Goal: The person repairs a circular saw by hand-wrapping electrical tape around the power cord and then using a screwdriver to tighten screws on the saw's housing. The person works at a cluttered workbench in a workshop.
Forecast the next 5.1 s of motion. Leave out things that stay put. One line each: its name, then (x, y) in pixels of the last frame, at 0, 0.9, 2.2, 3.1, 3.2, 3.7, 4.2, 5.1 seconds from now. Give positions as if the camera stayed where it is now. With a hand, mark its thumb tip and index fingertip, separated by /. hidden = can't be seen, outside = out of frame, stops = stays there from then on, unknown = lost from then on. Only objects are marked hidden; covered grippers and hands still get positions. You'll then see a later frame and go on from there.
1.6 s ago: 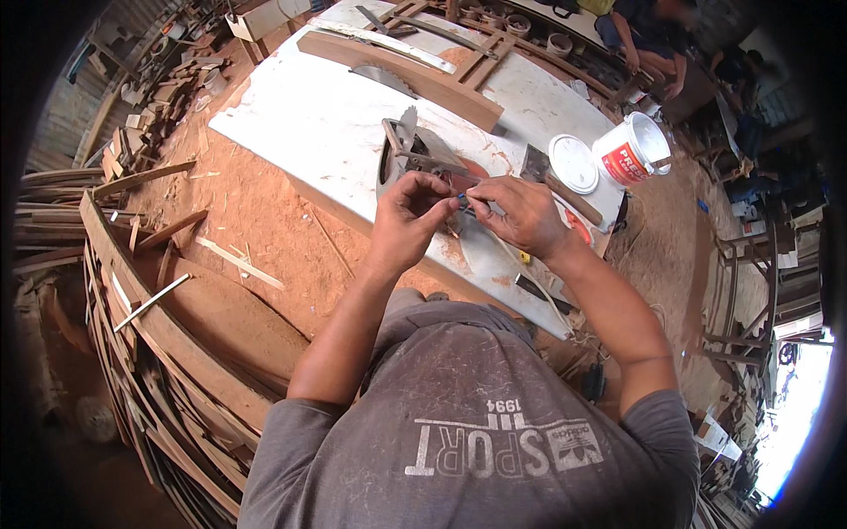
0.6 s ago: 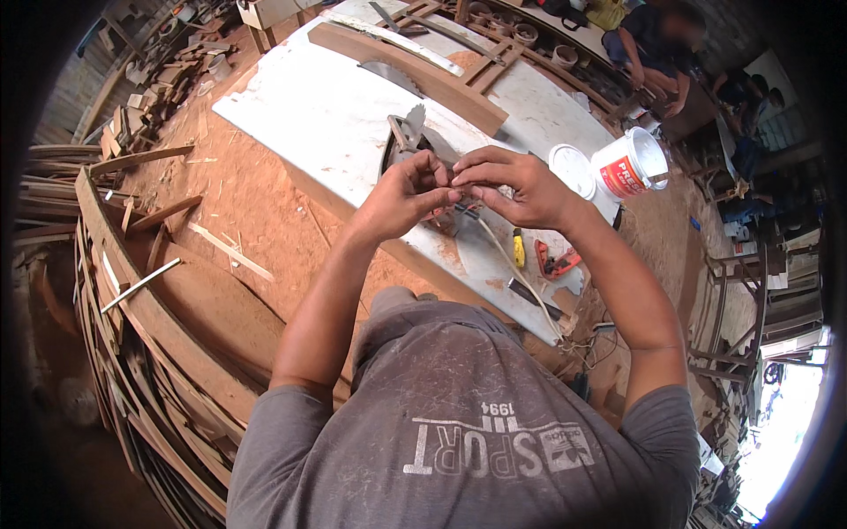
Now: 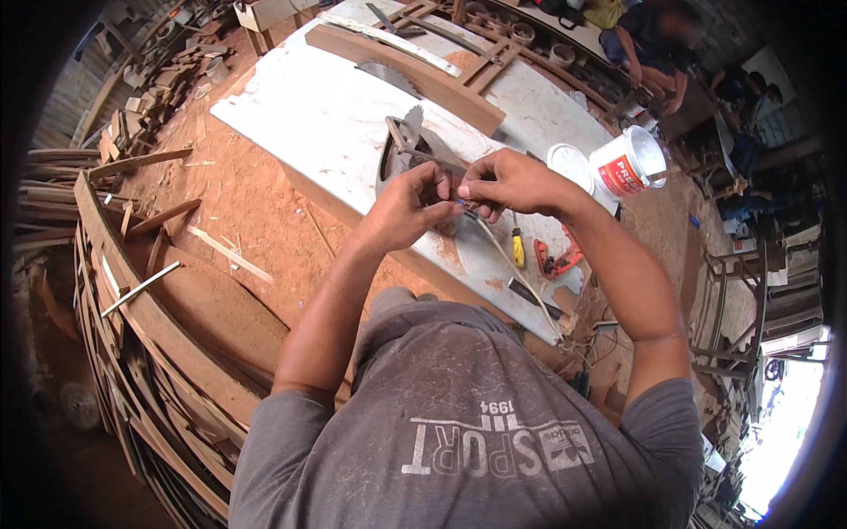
left hand: (458, 207)/(443, 198) (451, 197)/(436, 186) (453, 189)/(451, 188) (453, 197)/(436, 184) (453, 195)/(435, 182) (452, 201)/(435, 189) stops
right hand: (458, 191)/(467, 200) (466, 199)/(466, 187) (477, 198)/(468, 185) (477, 204)/(459, 189) (481, 200)/(457, 191) (469, 199)/(480, 202) (470, 212)/(471, 192) (463, 214)/(463, 192)

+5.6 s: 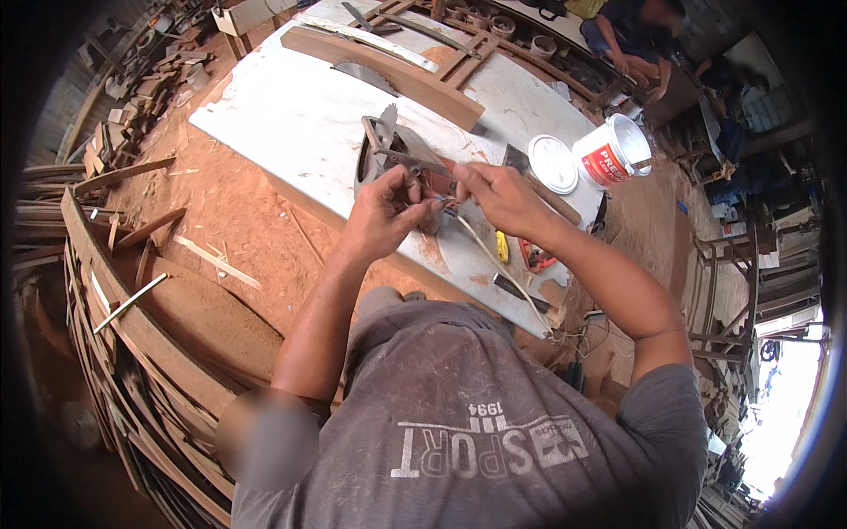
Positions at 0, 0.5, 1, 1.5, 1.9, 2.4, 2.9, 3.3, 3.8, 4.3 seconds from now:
white power cord: (487, 251) (490, 249) (491, 246) (496, 249) (495, 250) (492, 250) (488, 248) (491, 247) (497, 264) (514, 269)
strip of black electrical tape: (446, 198) (437, 196) (435, 192) (437, 195) (424, 194) (428, 188) (407, 192) (413, 183) (400, 189) (404, 196)
left hand: (434, 202)/(411, 202) (427, 202)/(408, 198) (430, 199)/(407, 193) (426, 204)/(404, 202) (424, 206)/(403, 197) (420, 198)/(397, 202) (408, 200)/(389, 197) (402, 196)/(391, 195) (393, 188)/(385, 185) (397, 194)/(392, 187)
right hand: (450, 183)/(462, 186) (438, 182)/(452, 205) (451, 202)/(451, 191) (444, 192)/(446, 186) (443, 207)/(448, 197) (441, 182)/(435, 166) (416, 192)/(425, 183) (425, 181)/(425, 170) (410, 203)/(410, 177) (418, 201)/(416, 187)

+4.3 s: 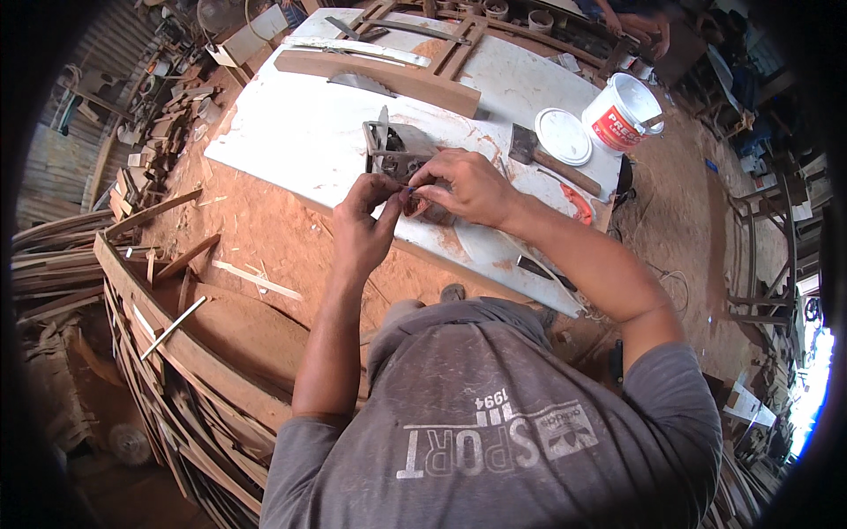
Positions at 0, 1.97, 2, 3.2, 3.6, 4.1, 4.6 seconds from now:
white power cord: (524, 250) (497, 220) (497, 220) (497, 220) (497, 220) (497, 220) (403, 196)
strip of black electrical tape: (408, 193) (557, 208) (552, 204) (449, 233) (446, 220) (444, 235) (436, 246)
left hand: (401, 193)/(394, 186) (412, 204)/(391, 183) (412, 207)/(390, 185) (403, 229)/(377, 226) (402, 230)/(381, 231) (413, 258)/(396, 259) (373, 200)/(372, 190)
right hand: (422, 196)/(418, 183) (555, 215)/(552, 215) (554, 212)/(550, 210) (487, 233)/(487, 221) (490, 199)/(478, 197) (480, 221)/(464, 219) (431, 222)/(429, 212)

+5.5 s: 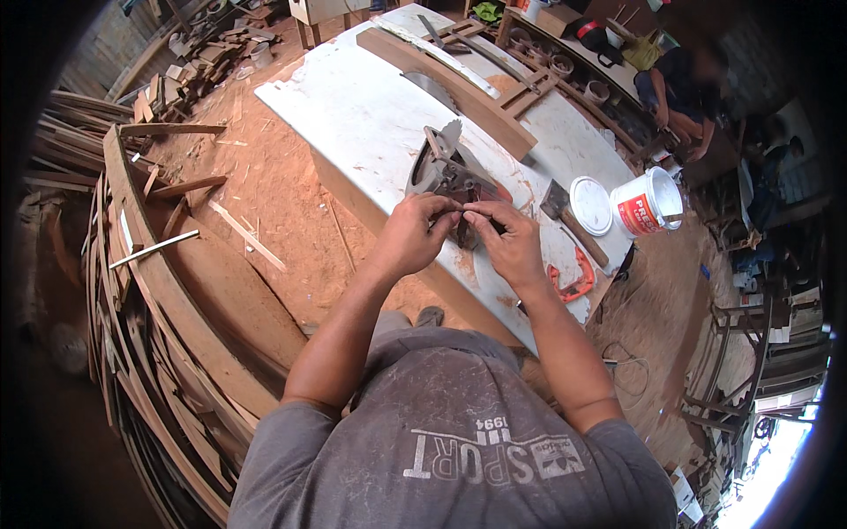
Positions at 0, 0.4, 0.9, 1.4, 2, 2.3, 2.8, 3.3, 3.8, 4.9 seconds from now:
white power cord: hidden hidden hidden hidden (453, 220) (452, 212) (454, 212) (458, 208) (524, 279) (451, 213)
strip of black electrical tape: (462, 224) (463, 221) (457, 220) (456, 219) (464, 231) (464, 229) (463, 232) (456, 225) (455, 214) (452, 254)
left hand: (456, 217)/(457, 211) (458, 219)/(455, 211) (451, 218)/(448, 210) (447, 219)/(450, 214) (458, 227)/(455, 220) (460, 218)/(444, 233) (459, 222)/(450, 226) (455, 217)/(448, 206) (447, 214)/(442, 203) (447, 239)/(440, 221)
right hand: (472, 217)/(471, 206) (470, 214)/(467, 209) (466, 222)/(466, 205) (465, 229)/(468, 219) (472, 234)/(479, 227) (470, 241)/(474, 232) (471, 248)/(472, 237) (466, 238)/(472, 227) (459, 217)/(460, 208) (463, 263)/(455, 252)

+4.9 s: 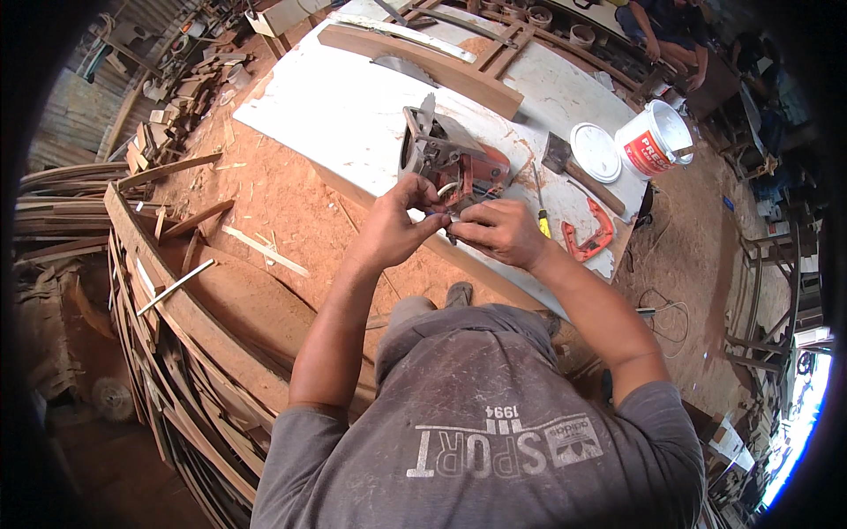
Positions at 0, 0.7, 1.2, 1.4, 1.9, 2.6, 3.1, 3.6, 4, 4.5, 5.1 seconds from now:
white power cord: (447, 189) (533, 241) (532, 236) (533, 238) (531, 235) (445, 190) (449, 191) (450, 188) (550, 260) (542, 256) hidden
strip of black electrical tape: (451, 231) (440, 204) (439, 206) (440, 206) (432, 185) (443, 204) (451, 211) (424, 225) (431, 224) (436, 227) (435, 233)
left hand: (444, 218)/(433, 201) (438, 215)/(434, 215) (439, 218)/(438, 216) (437, 219)/(436, 217) (426, 198)/(424, 188) (436, 201)/(434, 191) (444, 211)/(443, 210) (434, 188)/(438, 197) (429, 187)/(438, 195) (429, 189)/(439, 194) (439, 201)/(446, 203)
right hand: (466, 239)/(454, 229) (431, 188)/(449, 194) (437, 201)/(439, 185) (437, 194)/(437, 180) (438, 175)/(436, 167) (466, 216)/(457, 203) (470, 232)/(463, 226) (465, 222)/(467, 203) (459, 214)/(457, 198) (448, 211)/(446, 198) (444, 201)/(445, 191)

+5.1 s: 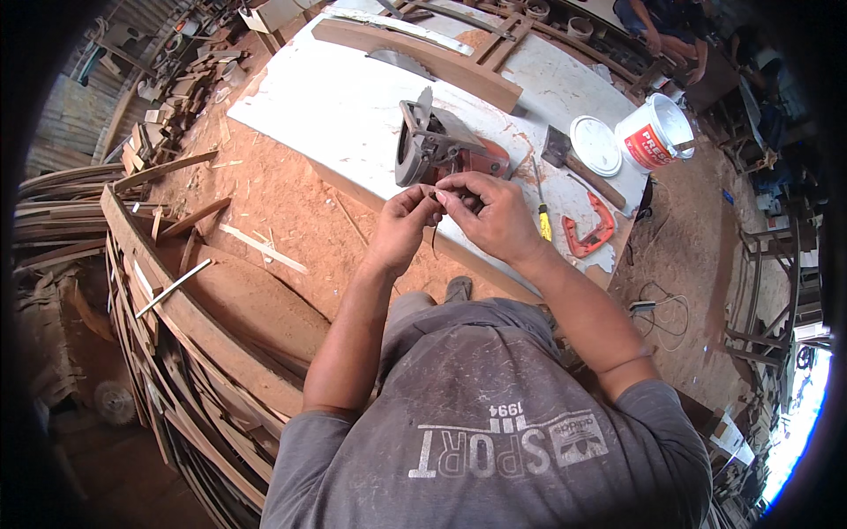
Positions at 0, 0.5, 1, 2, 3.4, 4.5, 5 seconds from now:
white power cord: hidden hidden hidden (535, 236) (448, 186) hidden hidden
strip of black electrical tape: (434, 230) (440, 200) (444, 196) (458, 210) (452, 204) (439, 185) (441, 178)
left hand: (439, 197)/(445, 199) (446, 199)/(449, 203) (450, 197)/(450, 203) (434, 191)/(443, 196) (441, 202)/(437, 201) (444, 191)/(441, 194) (439, 183)/(438, 183)
right hand: (443, 197)/(445, 187) (450, 204)/(447, 191) (452, 203)/(458, 192) (476, 213)/(472, 221) (452, 204)/(448, 206) (451, 186)/(446, 182) (455, 181)/(447, 187)

